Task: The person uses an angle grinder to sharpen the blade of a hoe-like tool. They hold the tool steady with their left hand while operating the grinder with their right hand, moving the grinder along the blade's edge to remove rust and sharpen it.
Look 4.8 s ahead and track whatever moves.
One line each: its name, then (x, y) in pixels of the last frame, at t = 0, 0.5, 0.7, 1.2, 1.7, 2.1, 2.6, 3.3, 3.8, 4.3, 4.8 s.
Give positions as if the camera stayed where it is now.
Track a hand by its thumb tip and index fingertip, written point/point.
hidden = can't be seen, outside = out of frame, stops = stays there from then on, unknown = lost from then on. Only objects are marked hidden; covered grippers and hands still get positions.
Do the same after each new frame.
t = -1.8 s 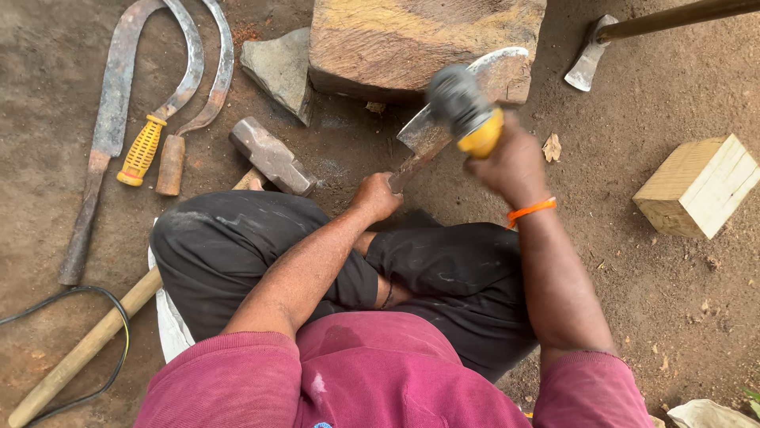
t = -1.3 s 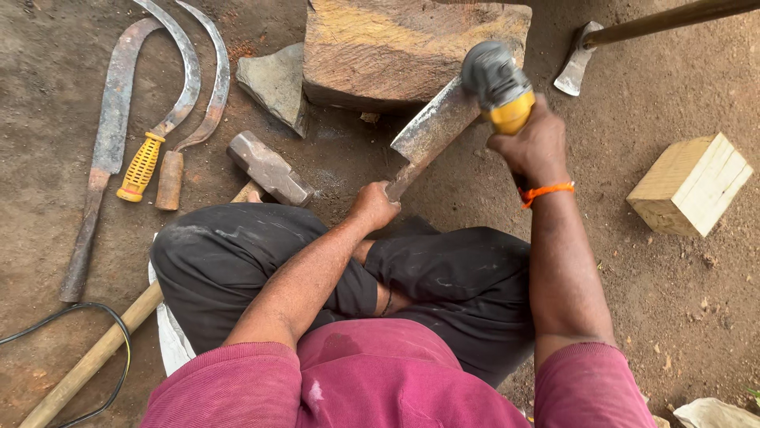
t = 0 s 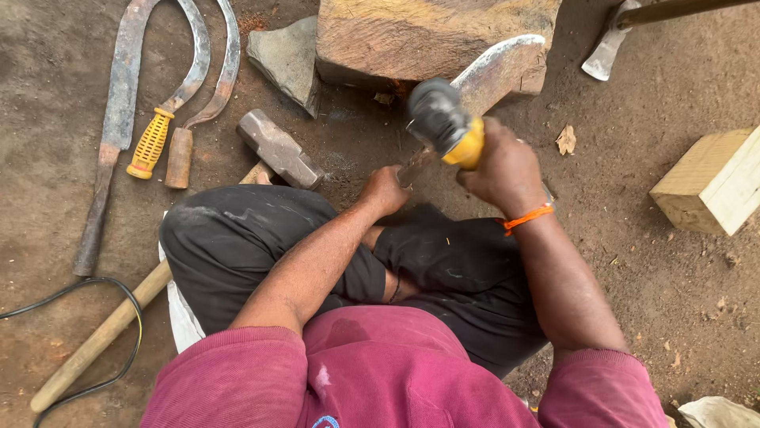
yellow and grey angle grinder: (456, 136) (451, 140) (518, 99) (507, 101) (523, 85) (531, 84) (530, 83) (577, 87) (575, 86) (543, 97) (481, 129)
broad rusty cleaver-like blade: (465, 101) (466, 103) (453, 113) (449, 112) (452, 104) (452, 105) (451, 107) (460, 103) (459, 100) (455, 108) (447, 118)
right hand: (464, 172)/(483, 125) (459, 178)/(476, 128) (504, 138)/(536, 95) (499, 143)/(527, 102) (514, 128)/(543, 91) (516, 126)/(548, 89) (518, 126)/(544, 90) (549, 119)/(572, 91) (548, 118)/(567, 90) (523, 130)/(553, 97) (482, 168)/(498, 123)

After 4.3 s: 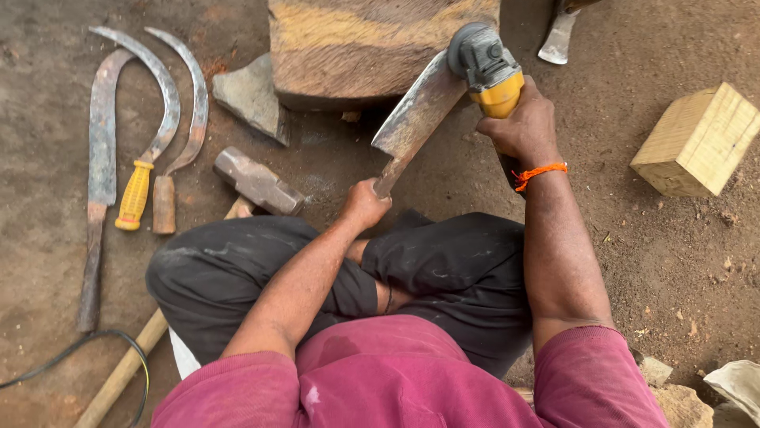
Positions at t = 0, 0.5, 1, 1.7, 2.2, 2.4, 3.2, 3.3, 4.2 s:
yellow and grey angle grinder: (496, 88) (441, 130) (429, 141) (506, 80) (493, 85) (516, 82) (495, 80) (461, 96) (528, 63)
right hand: (483, 123)/(507, 86) (448, 166)/(456, 120) (441, 170)/(448, 125) (490, 118)/(516, 79) (481, 123)/(509, 82) (499, 118)/(526, 79) (484, 123)/(509, 81) (466, 134)/(488, 88) (512, 104)/(528, 73)

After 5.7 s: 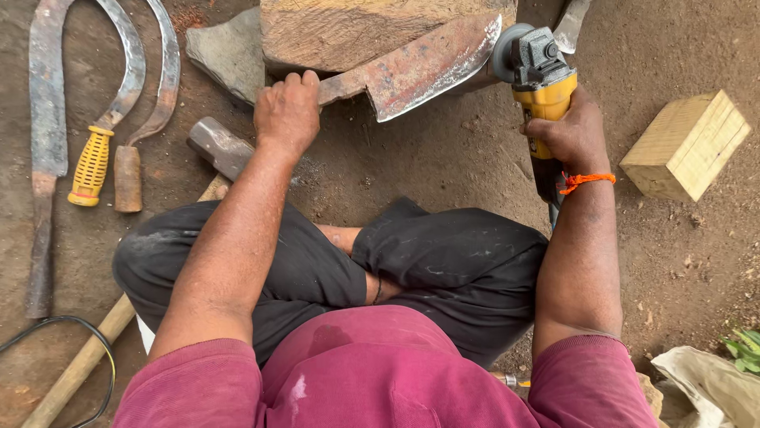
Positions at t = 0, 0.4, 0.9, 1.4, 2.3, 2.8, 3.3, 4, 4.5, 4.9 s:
yellow and grey angle grinder: (545, 90) (545, 85) (549, 74) (540, 68) (540, 68) (536, 79) (531, 95) (527, 100) (515, 99) (507, 97)
left hand: (304, 99)/(302, 91) (307, 94)/(306, 90) (309, 94)/(308, 90) (308, 93)/(309, 89) (313, 90)/(314, 87) (311, 92)/(312, 87) (314, 92)/(315, 88) (316, 87)/(316, 83) stops
right hand: (525, 128)/(546, 92) (530, 125)/(551, 91) (533, 116)/(558, 79) (531, 107)/(553, 69) (528, 116)/(552, 75) (518, 117)/(544, 75) (522, 126)/(547, 85) (512, 133)/(539, 90) (502, 139)/(530, 98) (497, 138)/(528, 93)

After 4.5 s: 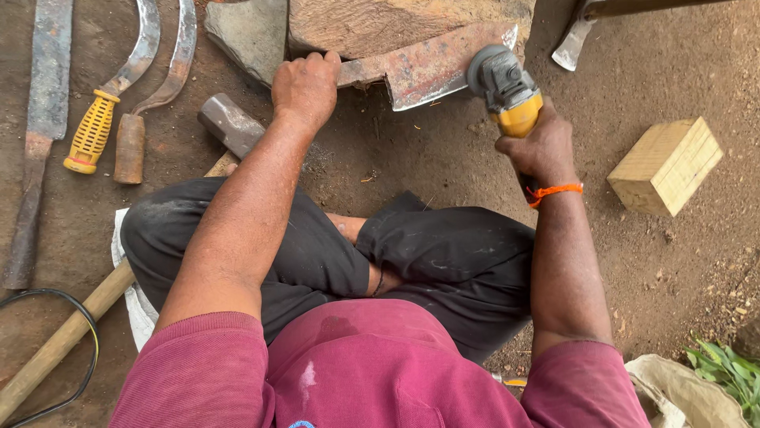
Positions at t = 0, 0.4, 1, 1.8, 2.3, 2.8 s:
yellow and grey angle grinder: (515, 107) (508, 104) (517, 103) (447, 121) (449, 120) (463, 113)
broad rusty cleaver-like blade: (420, 68) (419, 67) (421, 62) (411, 55) stops
right hand: (501, 144)/(529, 107) (496, 142)/(527, 103) (501, 135)/(529, 97) (447, 159)/(463, 113) (451, 158)/(467, 114) (460, 151)/(481, 110)

